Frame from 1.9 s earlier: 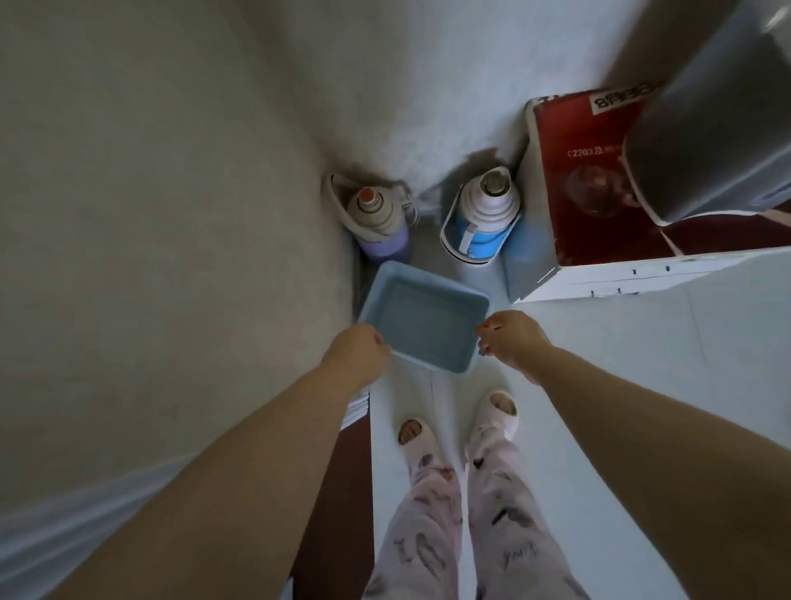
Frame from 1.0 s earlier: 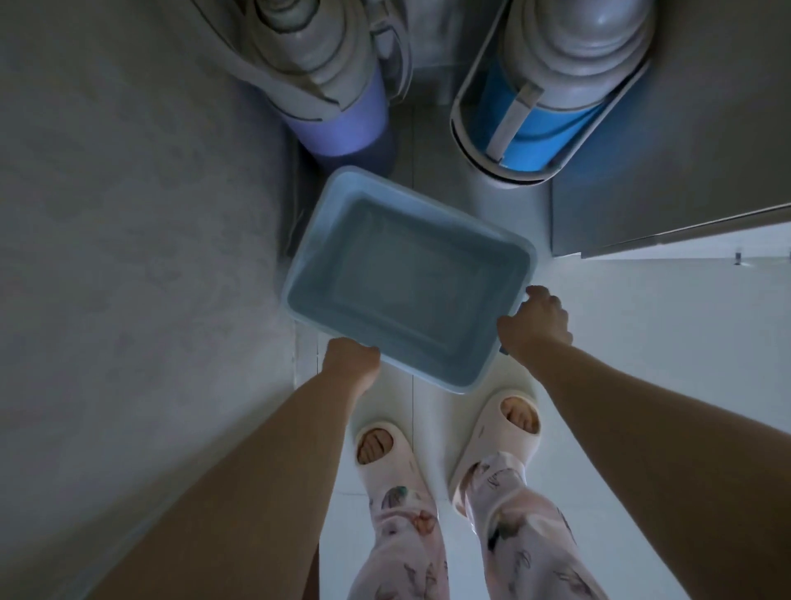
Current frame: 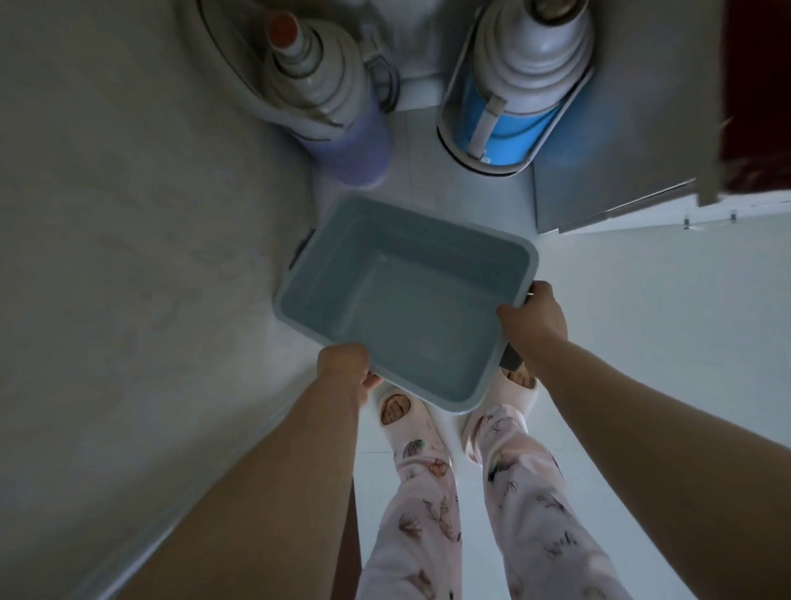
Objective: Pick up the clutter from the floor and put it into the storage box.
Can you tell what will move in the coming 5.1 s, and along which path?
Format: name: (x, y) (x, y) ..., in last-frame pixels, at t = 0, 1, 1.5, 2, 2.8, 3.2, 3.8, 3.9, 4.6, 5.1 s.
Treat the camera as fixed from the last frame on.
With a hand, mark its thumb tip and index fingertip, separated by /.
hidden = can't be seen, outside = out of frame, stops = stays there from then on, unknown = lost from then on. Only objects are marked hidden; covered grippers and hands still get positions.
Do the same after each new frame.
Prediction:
light blue plastic storage box: (407, 302) hidden hidden hidden hidden hidden outside outside outside outside

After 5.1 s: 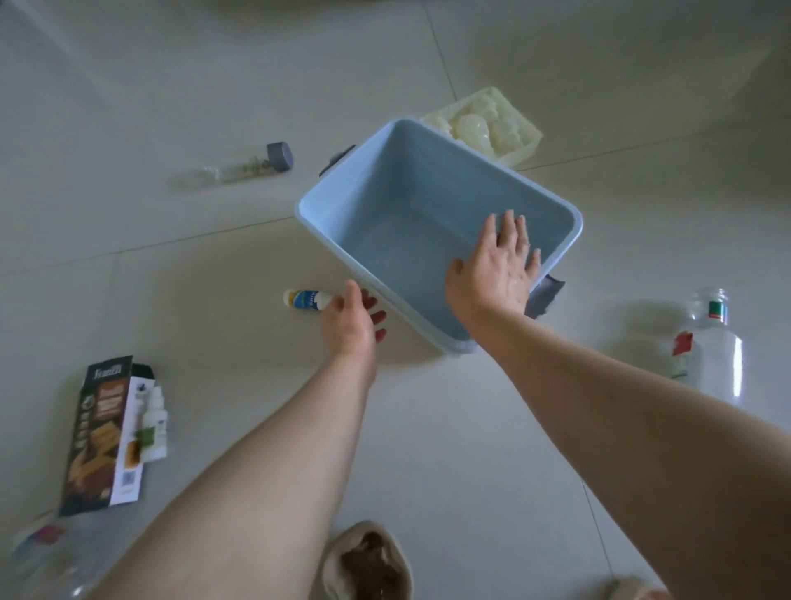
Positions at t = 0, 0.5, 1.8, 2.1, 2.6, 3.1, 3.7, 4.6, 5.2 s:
brown cardboard cup holder: (368, 564) (368, 564) (332, 445) (286, 342) (417, 276) (426, 330) stops
round plastic lid with white label: (268, 525) (268, 525) (268, 525) (268, 525) (268, 525) (268, 525) (268, 525) (271, 520) (281, 393)
left hand: (349, 284)/(367, 294) (290, 345)/(301, 338) (239, 361)/(249, 352) (252, 349)/(263, 347) (288, 340)/(299, 332) (294, 346)/(306, 342) (249, 493)/(226, 497) (286, 549)/(249, 487) (305, 399)/(260, 379)
right hand: (470, 258)/(495, 211) (362, 334)/(337, 330) (340, 400)/(337, 398) (326, 302)/(317, 277) (461, 256)/(477, 238) (450, 250)/(451, 233) (320, 337)/(314, 336) (307, 408)/(299, 412) (398, 297)/(384, 276)

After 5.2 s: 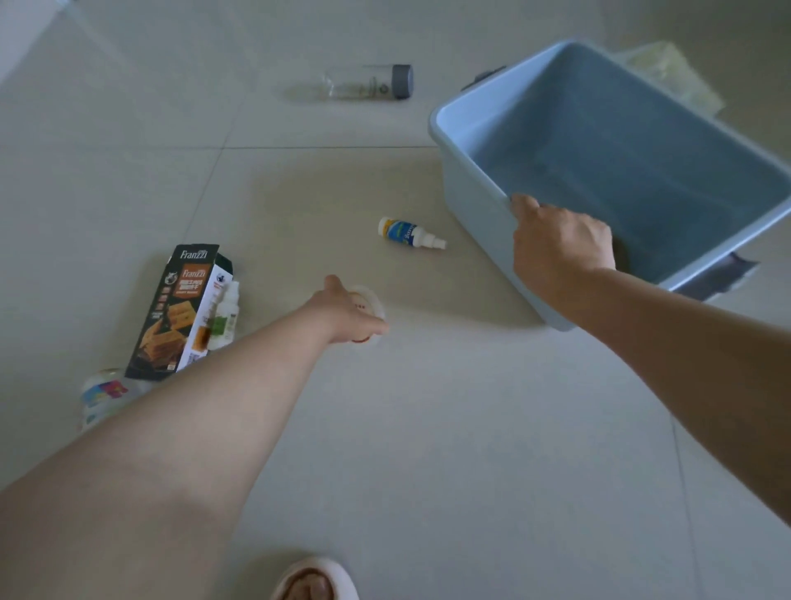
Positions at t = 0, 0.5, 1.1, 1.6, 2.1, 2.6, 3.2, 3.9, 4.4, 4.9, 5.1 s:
light blue plastic storage box: (608, 183) (586, 195) (560, 223) (556, 227) (564, 209) (551, 184) (547, 170) (546, 173) (542, 177) (530, 192) (526, 191)
round plastic lid with white label: (363, 315) (340, 184) (514, 192) (594, 269) (536, 237) stops
small spray bottle with blue label: (410, 234) (410, 234) (410, 234) (410, 234) (410, 234) (410, 234) (407, 234) (351, 217) (369, 111) (438, 185) (421, 191)
left hand: (388, 327)/(342, 297) (377, 175)/(322, 187) (525, 223)/(493, 148) (570, 296)/(580, 219) (407, 152)/(424, 109) (344, 233)/(353, 214) (421, 270)/(420, 263) (312, 217)/(303, 217) (305, 130)/(302, 123) (402, 144)/(412, 129) (390, 156)/(401, 141)
right hand: (537, 233)/(522, 207) (518, 255)/(511, 233) (520, 302)/(520, 298) (584, 352)/(610, 361) (591, 297)/(599, 296) (548, 257)/(565, 263) (536, 250)/(556, 257) (536, 250)/(546, 256) (532, 252)/(547, 258) (526, 274)/(544, 266) (494, 261)/(490, 244)

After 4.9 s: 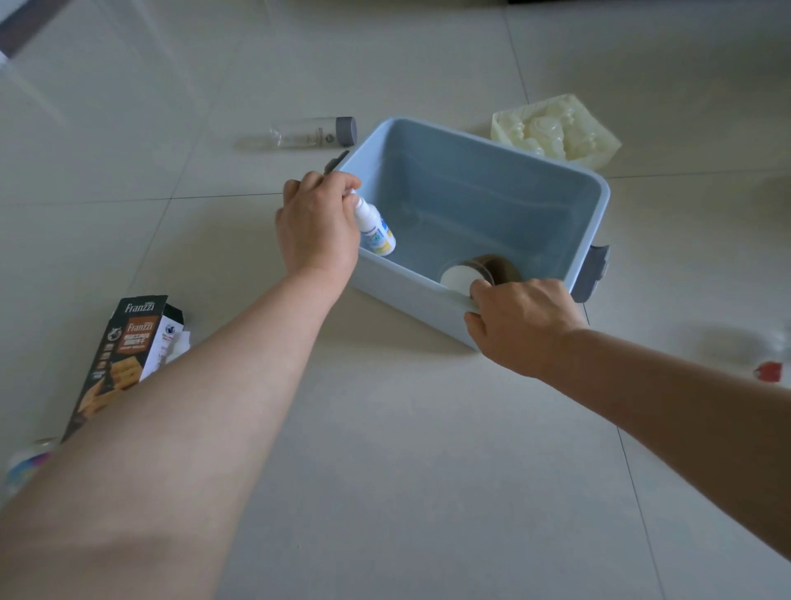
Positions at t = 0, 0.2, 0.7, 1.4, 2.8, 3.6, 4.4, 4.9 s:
light blue plastic storage box: (463, 226) (458, 226) (461, 235) (475, 222) (439, 230) (432, 224) (443, 243) (445, 239)
small spray bottle with blue label: (373, 228) (359, 233) (360, 261) hidden hidden hidden (392, 312) (392, 312)
small spray bottle with green label: (180, 344) (180, 344) (180, 344) (180, 344) (201, 374) (192, 289) (341, 245) (413, 301)
left hand: (340, 191)/(350, 177) (331, 202)/(341, 188) (340, 242)/(355, 224) (223, 276)/(242, 251) (209, 385)/(187, 375) (207, 292)/(149, 244) (351, 237)/(337, 189) (399, 279)/(401, 247)
right hand: (464, 301)/(480, 293) (435, 292)/(431, 276) (446, 294)/(441, 289) (400, 278)/(373, 263) (335, 296)/(305, 277) (367, 293)/(323, 270) (430, 337)/(408, 329) (467, 325)/(440, 321)

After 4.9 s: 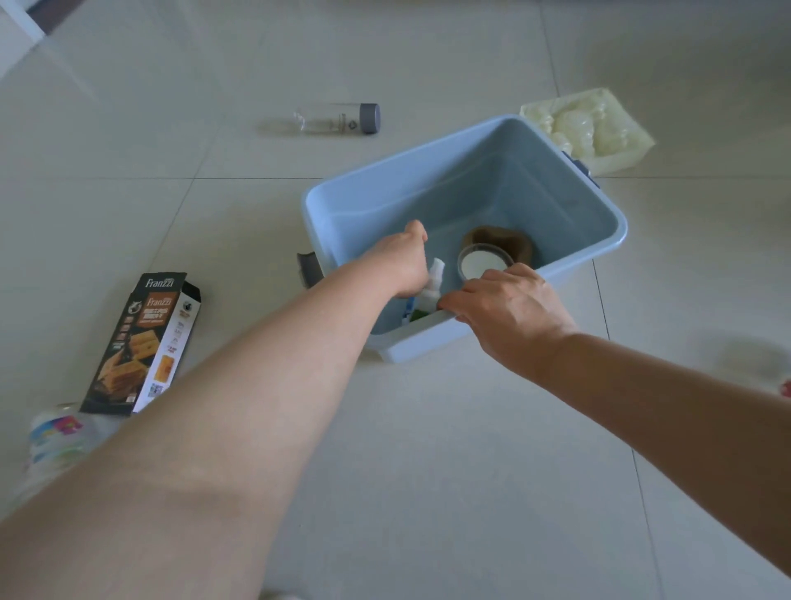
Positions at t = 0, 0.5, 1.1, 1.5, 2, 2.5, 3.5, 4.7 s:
light blue plastic storage box: (463, 233) (471, 233) (471, 231) (471, 231) (471, 231) (471, 231) (502, 224) (501, 234)
small spray bottle with green label: (428, 292) (420, 301) (411, 313) (405, 320) (405, 320) hidden hidden hidden
dark Franzzi cookie box: (142, 343) (142, 343) (142, 343) (148, 334) (171, 331) (242, 291) (307, 114) (325, 247)
left hand: (415, 269)/(418, 237) (366, 224)/(368, 194) (189, 274)/(182, 260) (132, 367)/(97, 359) (189, 371)/(126, 363) (250, 335)/(192, 317) (328, 176)/(279, 167) (361, 192)/(362, 180)
right hand: (481, 320)/(454, 314) (463, 319)/(425, 306) (288, 307)/(280, 269) (255, 332)/(241, 329) (258, 339)/(246, 336) (332, 306)/(301, 260) (373, 322)/(365, 257) (432, 281)/(444, 304)

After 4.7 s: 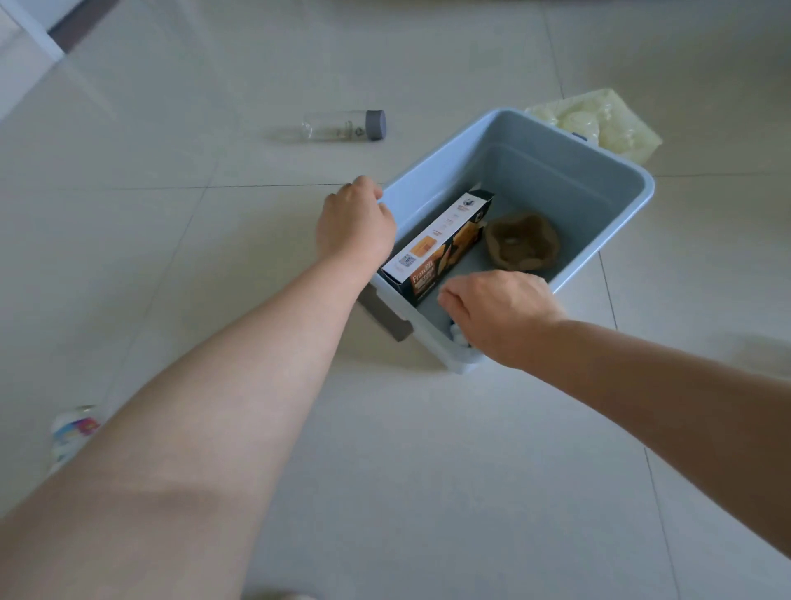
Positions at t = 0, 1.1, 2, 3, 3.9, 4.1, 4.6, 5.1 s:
light blue plastic storage box: (509, 235) (382, 228) (335, 233) (366, 213) (351, 221) (351, 221) (360, 225) (382, 255)
clear plastic cup with dome lid: (74, 435) (74, 435) (145, 451) (197, 256) (356, 192) (373, 191) (407, 184) (390, 195)
left hand: (370, 196)/(371, 184) (118, 392)/(114, 392) (157, 414)/(140, 418) (140, 243)/(158, 261) (297, 155)/(315, 200) (306, 191)/(289, 197) (290, 275)/(282, 249) (325, 294)/(301, 274)
right hand: (441, 282)/(453, 305) (296, 325)/(272, 302) (263, 328)/(234, 298) (369, 292)/(351, 282) (345, 227)/(422, 149) (375, 214)/(439, 139) (401, 217)/(436, 124) (386, 219)/(401, 130)

